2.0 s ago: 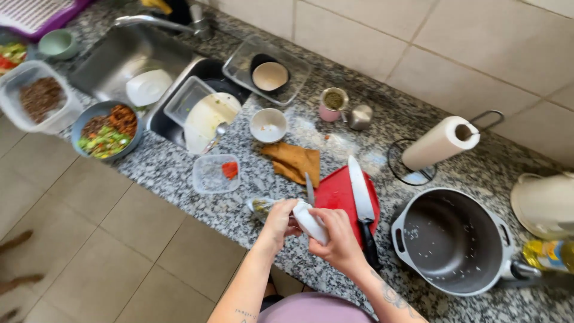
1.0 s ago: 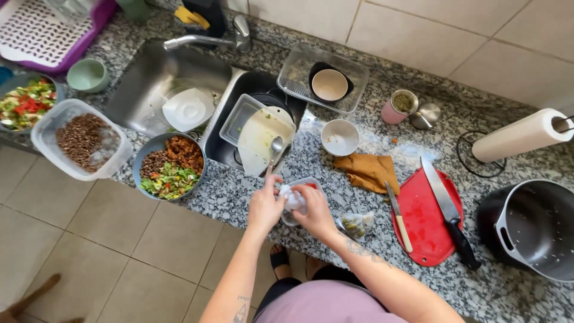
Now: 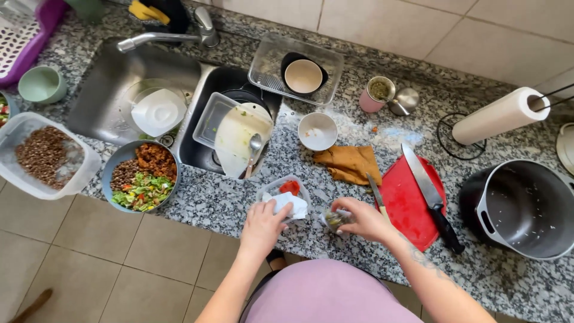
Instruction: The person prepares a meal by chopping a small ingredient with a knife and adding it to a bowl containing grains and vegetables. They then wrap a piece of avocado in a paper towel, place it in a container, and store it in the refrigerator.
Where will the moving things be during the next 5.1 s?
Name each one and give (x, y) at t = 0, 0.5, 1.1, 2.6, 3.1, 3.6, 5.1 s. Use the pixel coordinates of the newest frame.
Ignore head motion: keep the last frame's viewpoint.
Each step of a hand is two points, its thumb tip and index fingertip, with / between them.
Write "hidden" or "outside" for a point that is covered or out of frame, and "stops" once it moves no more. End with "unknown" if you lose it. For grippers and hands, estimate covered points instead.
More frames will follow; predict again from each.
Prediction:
avocado piece wrapped in white paper towel: (291, 206) (293, 208) (295, 209) hidden hidden outside outside
small clear square container: (284, 199) (271, 209) (285, 201) hidden hidden outside outside
small clear bag of green food: (336, 220) (267, 198) (277, 197) hidden hidden outside outside
teal plastic lid: outside outside outside outside outside (9, 137) (67, 155)
left hand: (284, 226)/(289, 204) (278, 223)/(284, 208) (266, 218)/(260, 199) unknown
right hand: (337, 233)/(333, 210) (276, 199)/(264, 188) (309, 198)/(303, 188) outside outside outside (71, 175)/(88, 171)

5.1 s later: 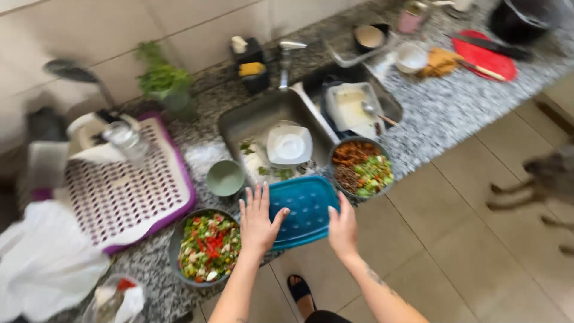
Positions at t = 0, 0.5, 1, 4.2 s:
avocado piece wrapped in white paper towel: (131, 303) (131, 303) outside outside
small clear square container: (117, 302) (117, 302) outside outside
small clear bag of green food: (106, 305) (106, 305) outside outside
teal plastic lid: (299, 212) (285, 255) (272, 296) outside
large clear container of lentils: (299, 218) (286, 264) (274, 306) outside
left hand: (290, 209)/(268, 184) outside outside unknown

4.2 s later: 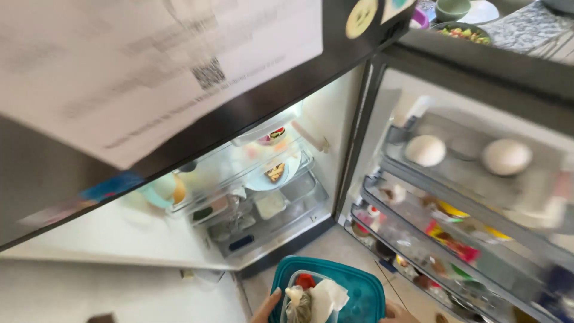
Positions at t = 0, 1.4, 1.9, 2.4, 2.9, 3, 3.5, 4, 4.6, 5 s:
avocado piece wrapped in white paper towel: (328, 297) (292, 186) hidden hidden hidden hidden hidden hidden hidden hidden
small clear square container: (309, 300) (291, 185) hidden hidden hidden hidden hidden hidden hidden hidden
teal plastic lid: (345, 289) (298, 190) stops
large clear container of lentils: (345, 296) (298, 193) stops
plastic-wrapped tray of white cheese: (270, 203) (270, 203) (270, 203) (301, 244) (316, 250) (317, 250) (321, 248) (317, 251) (312, 252) (313, 254)
crumpled gray plastic bag with reddish food: (239, 199) (239, 199) (239, 199) (239, 199) (239, 199) (239, 199) (239, 199) (237, 192) (244, 205) (268, 228)
right hand: (363, 315)/(360, 302) (299, 199)/(302, 206) (280, 206)/(284, 209) (314, 248)/(316, 250) (325, 254)/(328, 248) (327, 252)/(327, 248) (330, 249)/(331, 248) (327, 252)/(327, 252) (322, 253)/(320, 251) (322, 254)/(322, 252)

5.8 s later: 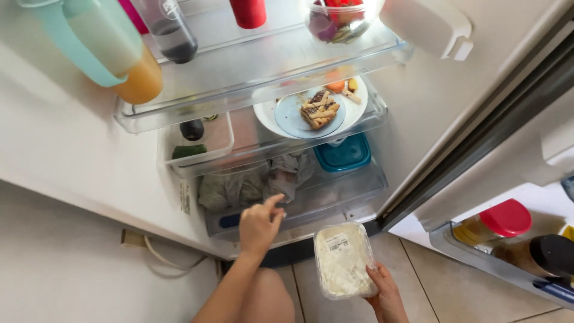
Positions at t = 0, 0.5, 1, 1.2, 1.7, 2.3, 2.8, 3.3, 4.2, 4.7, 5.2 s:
plastic-wrapped tray of white cheese: (344, 260) (343, 261) (345, 264) (346, 266) (345, 265) (334, 278) (308, 243) (330, 299) (327, 289) (299, 235) (349, 282)
crumpled gray plastic bag with reddish food: (289, 175) (293, 173) (309, 172) (312, 172) (297, 169) (290, 178) (292, 183) (296, 193) (302, 242) hidden hidden
clear crisper drawer: (300, 206) (300, 206) (300, 206) (300, 206) (300, 206) (300, 206) (305, 198) (300, 243) (306, 230) (300, 198) (314, 203)
left hand: (280, 212)/(281, 196) (288, 200)/(284, 175) (311, 191)/(309, 164) (319, 187)/(310, 161) (302, 186)/(308, 166) (286, 194)/(302, 180) (289, 204)/(305, 187) (287, 208)/(308, 191) (301, 257)/(302, 240) (277, 225)/(277, 221) (333, 153)/(343, 142)
right hand: (369, 263)/(365, 259) (364, 266)/(361, 262) (369, 267)/(366, 262) (370, 270)/(367, 264) (369, 268)/(366, 264) (357, 284)/(352, 268) (320, 231)/(324, 212) (342, 281)/(335, 262) (344, 279)/(331, 267) (316, 235)/(309, 222) (375, 289)/(367, 262)

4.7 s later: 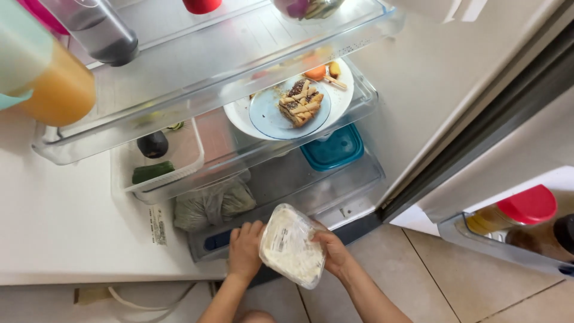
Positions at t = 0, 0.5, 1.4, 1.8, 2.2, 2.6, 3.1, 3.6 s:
plastic-wrapped tray of white cheese: (292, 246) (355, 294) (351, 283) (346, 280) (338, 281) (260, 260) (329, 227) (375, 277)
clear crisper drawer: (287, 211) (303, 220) stops
clear tub with lemon, avocado and cucumber: (158, 153) (158, 153) (158, 153) (162, 155) (172, 170) (229, 227) (323, 206) (338, 133)
left hand: (267, 239)/(266, 234) (318, 148)/(326, 135) (256, 196)/(268, 183) (181, 187)/(169, 169) (187, 216)/(189, 214) (233, 318)/(248, 301) (320, 259)/(323, 256) (335, 161)/(343, 149)
right hand: (311, 243)/(302, 229) (386, 298)/(372, 265) (380, 277)/(369, 249) (372, 272)/(362, 247) (361, 271)/(350, 245) (283, 241)/(271, 211) (345, 218)/(346, 188) (407, 284)/(397, 251)

